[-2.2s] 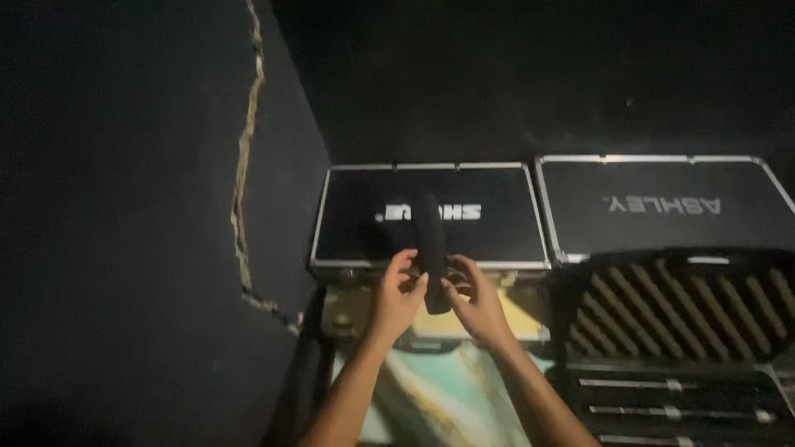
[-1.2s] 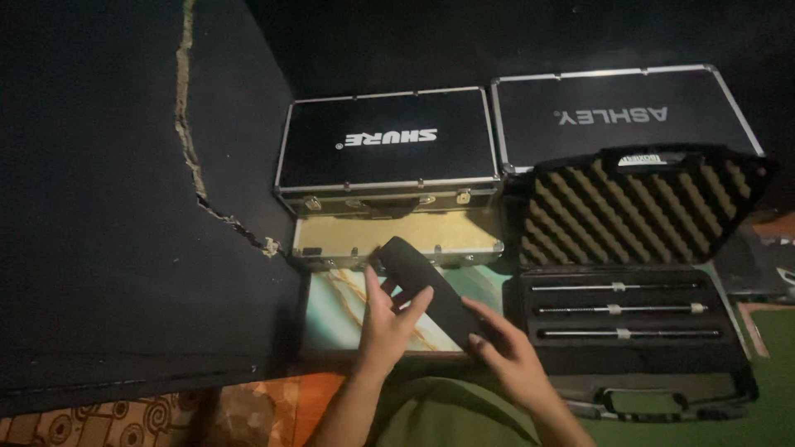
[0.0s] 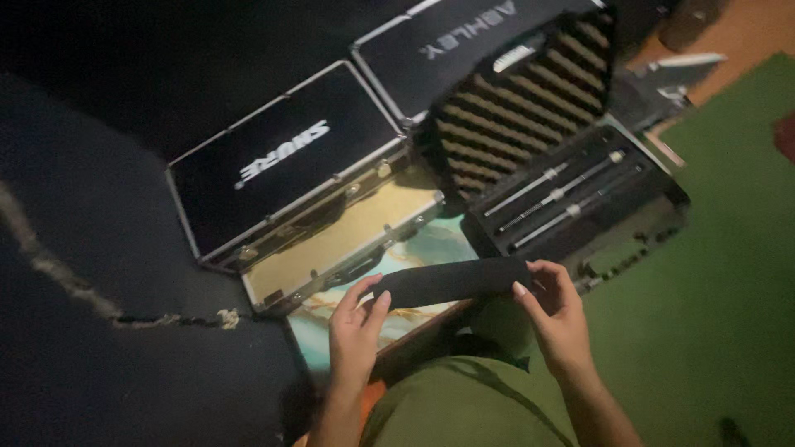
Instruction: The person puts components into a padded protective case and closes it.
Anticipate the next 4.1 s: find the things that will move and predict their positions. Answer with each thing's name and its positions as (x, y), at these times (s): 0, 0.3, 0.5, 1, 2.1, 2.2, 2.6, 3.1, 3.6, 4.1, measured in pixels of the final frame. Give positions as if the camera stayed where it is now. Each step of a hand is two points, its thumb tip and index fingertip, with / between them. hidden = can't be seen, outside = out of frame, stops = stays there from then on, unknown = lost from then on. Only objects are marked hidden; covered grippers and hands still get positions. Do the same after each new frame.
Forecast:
black foam microphone windscreen: (452, 281) (513, 309) (577, 337) (767, 403) (740, 272) (728, 260) (689, 231) (675, 218) (654, 231) (639, 236)
left hand: (387, 298)/(381, 276) (440, 306)/(440, 283) (498, 323)/(499, 298) (688, 385)/(679, 349) (692, 265)/(690, 254) (683, 253)/(676, 243) (660, 235)/(656, 227) (665, 244)/(642, 228) (636, 250)/(628, 247) (621, 260)/(620, 254)
right hand: (520, 291)/(527, 272) (575, 337)/(594, 321) (641, 377)/(663, 364) outside (777, 294)/(784, 276) (772, 278)/(772, 256) (721, 233)/(710, 223) (697, 225)/(691, 209) (693, 230)/(681, 220) (677, 232)/(660, 226)

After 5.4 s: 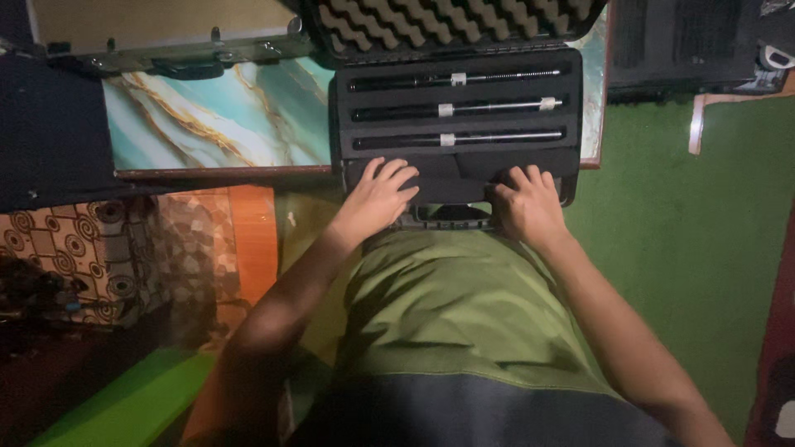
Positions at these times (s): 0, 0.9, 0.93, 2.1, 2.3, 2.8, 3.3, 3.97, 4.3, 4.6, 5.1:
left hand: (403, 207)/(415, 192) (418, 198)/(417, 172) (417, 196)/(415, 168) (334, 209)/(309, 138) (262, 239)/(230, 174) (65, 324)/(30, 289) (10, 328)/outside outside outside outside (62, 1)/outside
right hand: (503, 201)/(494, 188) (508, 200)/(517, 171) (509, 199)/(519, 169) (576, 169)/(594, 104) (505, 162)/(506, 105) (241, 209)/(220, 172) (153, 226)/(137, 196) (121, 118)/(115, 88) (104, 78)/(100, 44) (85, 51)/(88, 20) (159, 24)/(170, 11)

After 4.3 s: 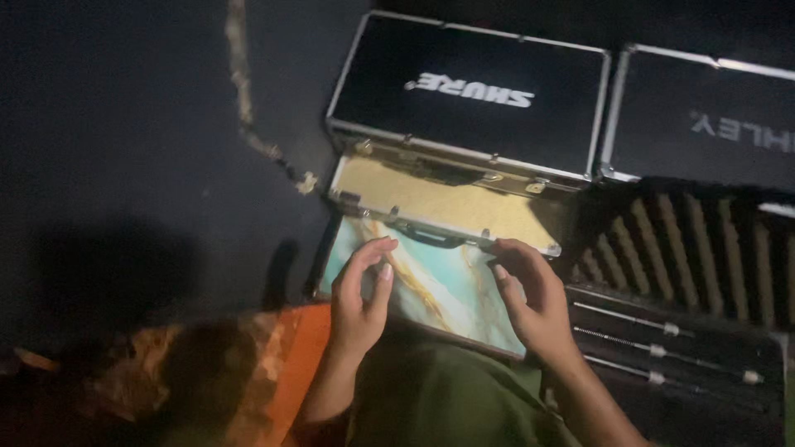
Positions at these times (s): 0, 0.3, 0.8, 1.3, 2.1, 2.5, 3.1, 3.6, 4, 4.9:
small metal cylindrical adapter: hidden hidden hidden (410, 190) (430, 213) (451, 260) (484, 311) (504, 358) (503, 410) outside
left hand: (387, 266)/(389, 243) (396, 219)/(400, 199) (397, 172)/(399, 167) (408, 179)/(403, 180) (416, 210)/(410, 209) (437, 261)/(437, 250) (471, 315)/(470, 302) (489, 360)/(495, 346) (485, 406)/(491, 393) outside/(600, 446)
right hand: (499, 273)/(500, 246) (479, 244)/(485, 223) (447, 201)/(450, 192) (428, 194)/(424, 189) (440, 217)/(443, 216) (468, 266)/(462, 257) (500, 326)/(498, 307) (518, 378)/(521, 358) (510, 431)/(517, 413) outside

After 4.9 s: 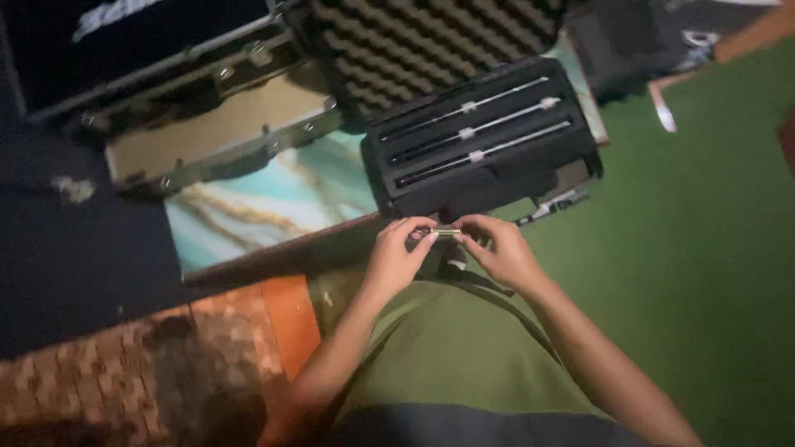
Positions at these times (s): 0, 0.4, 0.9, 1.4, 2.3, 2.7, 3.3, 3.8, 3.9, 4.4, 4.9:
small metal cylindrical adapter: (446, 232) (430, 224) (421, 225) (423, 228) hidden hidden hidden (508, 166) (508, 166) (508, 166) hidden
black plastic foam-padded case: (481, 147) (481, 147) (481, 147) (481, 147) (481, 147) (481, 147) (481, 147) (481, 147) (481, 147) (481, 147) (477, 129)
left hand: (434, 236)/(431, 224) (424, 231)/(421, 224) (430, 236)/(417, 217) (431, 238)/(421, 220) (507, 282)/(485, 226) (545, 216)/(542, 161) (577, 131)/(570, 79) (537, 135)/(519, 99) (533, 135)/(513, 99) (461, 23)/outside outside
right hand: (458, 238)/(458, 224) (447, 228)/(442, 215) (452, 230)/(445, 208) (471, 236)/(472, 208) (605, 256)/(612, 204) (638, 229)/(669, 181) (686, 136)/(718, 87) (684, 71)/(690, 21) (686, 62)/(689, 13) outside outside

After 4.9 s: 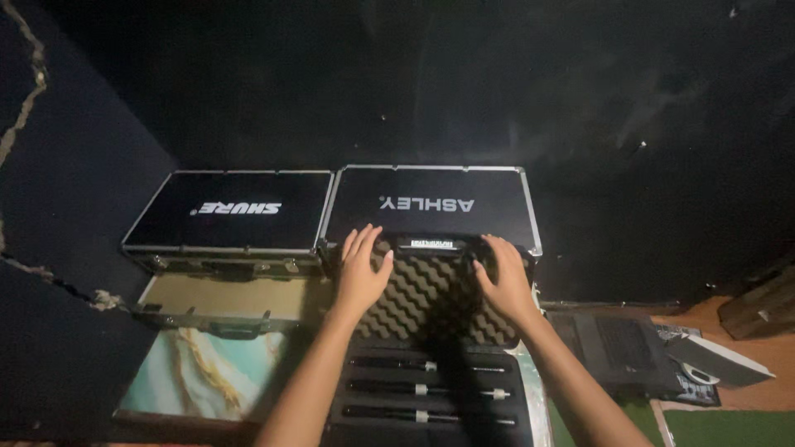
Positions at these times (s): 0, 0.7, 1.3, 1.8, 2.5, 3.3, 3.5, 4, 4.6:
left hand: (388, 255)/(378, 230) (380, 289)/(376, 272) (367, 434)/(367, 412) outside outside/(354, 440) (353, 441)/(343, 442) (349, 441)/(345, 441) (347, 439)/(349, 441) (370, 446)/outside
right hand: (476, 265)/(486, 237) (484, 294)/(486, 274) (492, 442)/(486, 419) outside outside/(507, 443) (502, 446)/(523, 443) (500, 445)/outside (505, 446)/outside (481, 446)/outside

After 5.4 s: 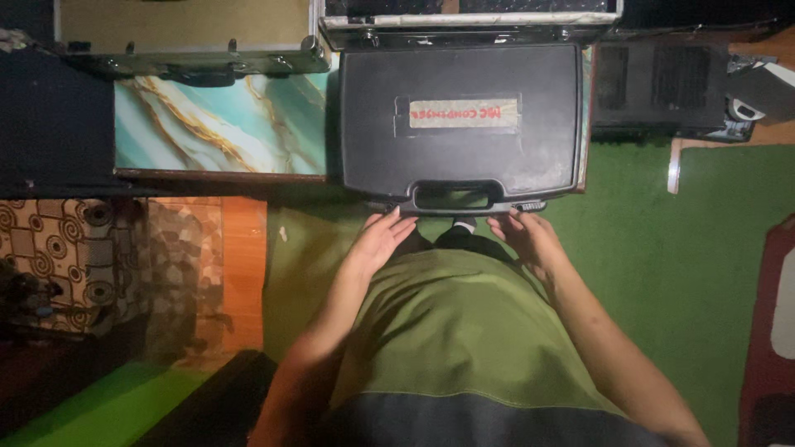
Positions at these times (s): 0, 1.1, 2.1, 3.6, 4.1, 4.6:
black plastic foam-padded case: (460, 127) (459, 128) (453, 130) (515, 70) (509, 80) (507, 73)
left hand: (394, 208)/(394, 215) (407, 209)/(412, 212) (357, 177)/(334, 156) (335, 40)/(323, 27) (342, 39)/(345, 17) (582, 90)/(582, 32)
right hand: (515, 208)/(505, 216) (506, 214)/(510, 214) (538, 190)/(574, 162) (693, 50)/(710, 12) (693, 53)/(692, 21) (687, 56)/(690, 23)

